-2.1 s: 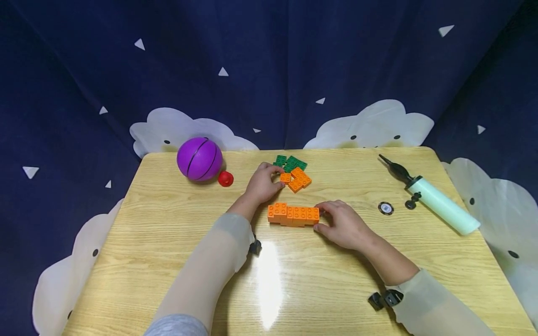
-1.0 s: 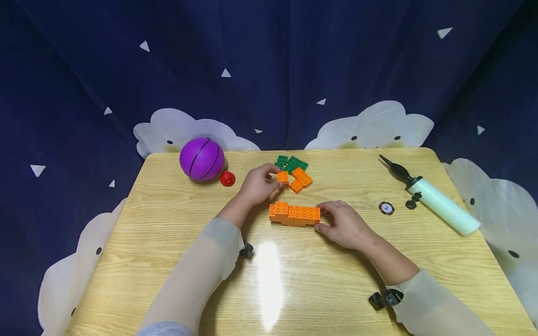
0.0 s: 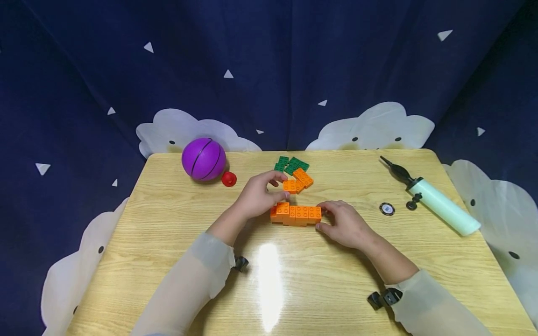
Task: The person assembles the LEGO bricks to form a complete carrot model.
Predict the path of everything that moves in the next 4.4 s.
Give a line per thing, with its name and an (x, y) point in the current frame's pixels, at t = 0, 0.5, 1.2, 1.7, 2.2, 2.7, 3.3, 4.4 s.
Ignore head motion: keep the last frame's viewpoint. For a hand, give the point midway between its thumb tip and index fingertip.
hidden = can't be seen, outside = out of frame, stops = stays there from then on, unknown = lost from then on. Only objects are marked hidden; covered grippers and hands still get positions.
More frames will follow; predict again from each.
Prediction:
orange square LEGO brick: (289, 187) (294, 195) (296, 205) stops
left hand: (290, 187) (296, 196) (297, 207) (297, 209) (298, 208) (298, 209) (297, 210) (277, 213)
right hand: (319, 216) (318, 216) (319, 216) (318, 216) (318, 216) (318, 216) (318, 216) (319, 201)

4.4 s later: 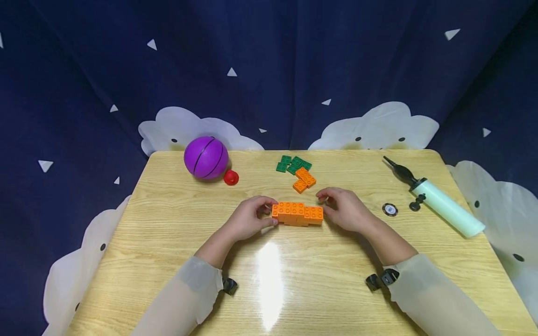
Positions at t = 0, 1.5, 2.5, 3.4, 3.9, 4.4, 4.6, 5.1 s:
orange square LEGO brick: (310, 181) (309, 180) (316, 190) (319, 195) (315, 203) (311, 208) stops
right hand: (322, 201) (311, 184) (318, 189) (319, 194) (317, 203) (313, 208) stops

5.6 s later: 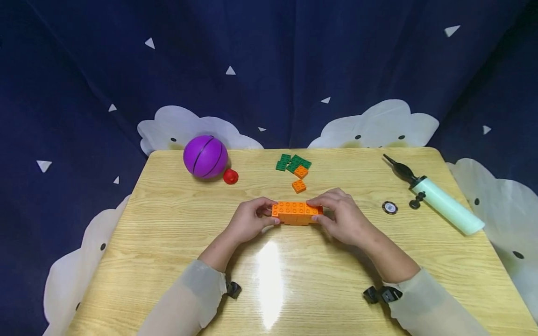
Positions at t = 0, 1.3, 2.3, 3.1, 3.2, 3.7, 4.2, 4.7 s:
right hand: (311, 210) (311, 190) (303, 185) (304, 188) (305, 188) (307, 188) (305, 186) (299, 190)

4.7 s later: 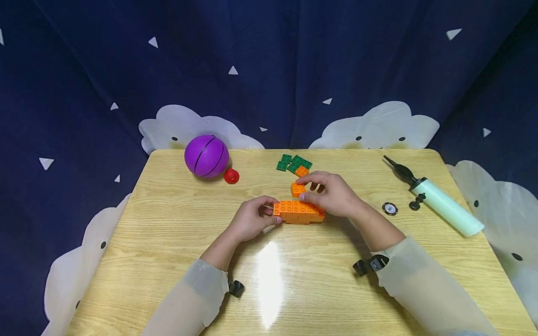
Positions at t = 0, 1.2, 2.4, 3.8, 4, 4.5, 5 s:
orange square LEGO brick: (298, 189) (292, 202) stops
right hand: (300, 190) (295, 203) (295, 204) (307, 178) stops

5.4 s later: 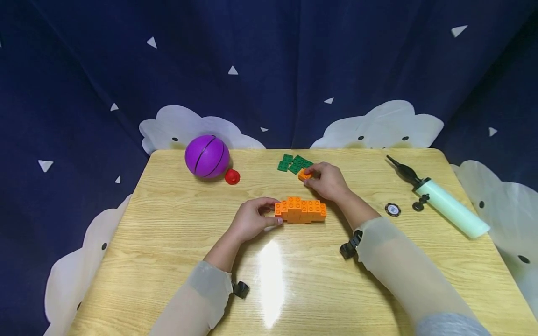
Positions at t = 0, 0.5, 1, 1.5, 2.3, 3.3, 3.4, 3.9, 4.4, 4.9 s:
orange square LEGO brick: (304, 175) (308, 176) (310, 181) (311, 189) (309, 203) stops
right hand: (307, 178) (311, 179) (313, 184) (315, 192) (313, 203) (310, 205) (311, 205) (310, 205) (313, 195) (314, 187)

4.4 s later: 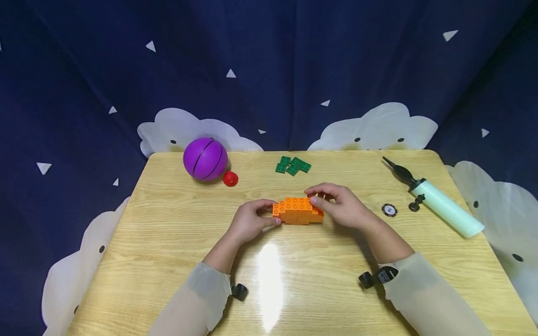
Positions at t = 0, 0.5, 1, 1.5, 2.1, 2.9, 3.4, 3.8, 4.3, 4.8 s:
green square LEGO brick: (305, 167) (305, 167) (305, 167) (305, 167) (305, 167) (306, 168) (309, 172) (311, 175) (315, 179) (317, 186)
right hand: (311, 196) (311, 187) (310, 180) (311, 173) (308, 170) (309, 168) (312, 172) (315, 175) (319, 180) (320, 185)

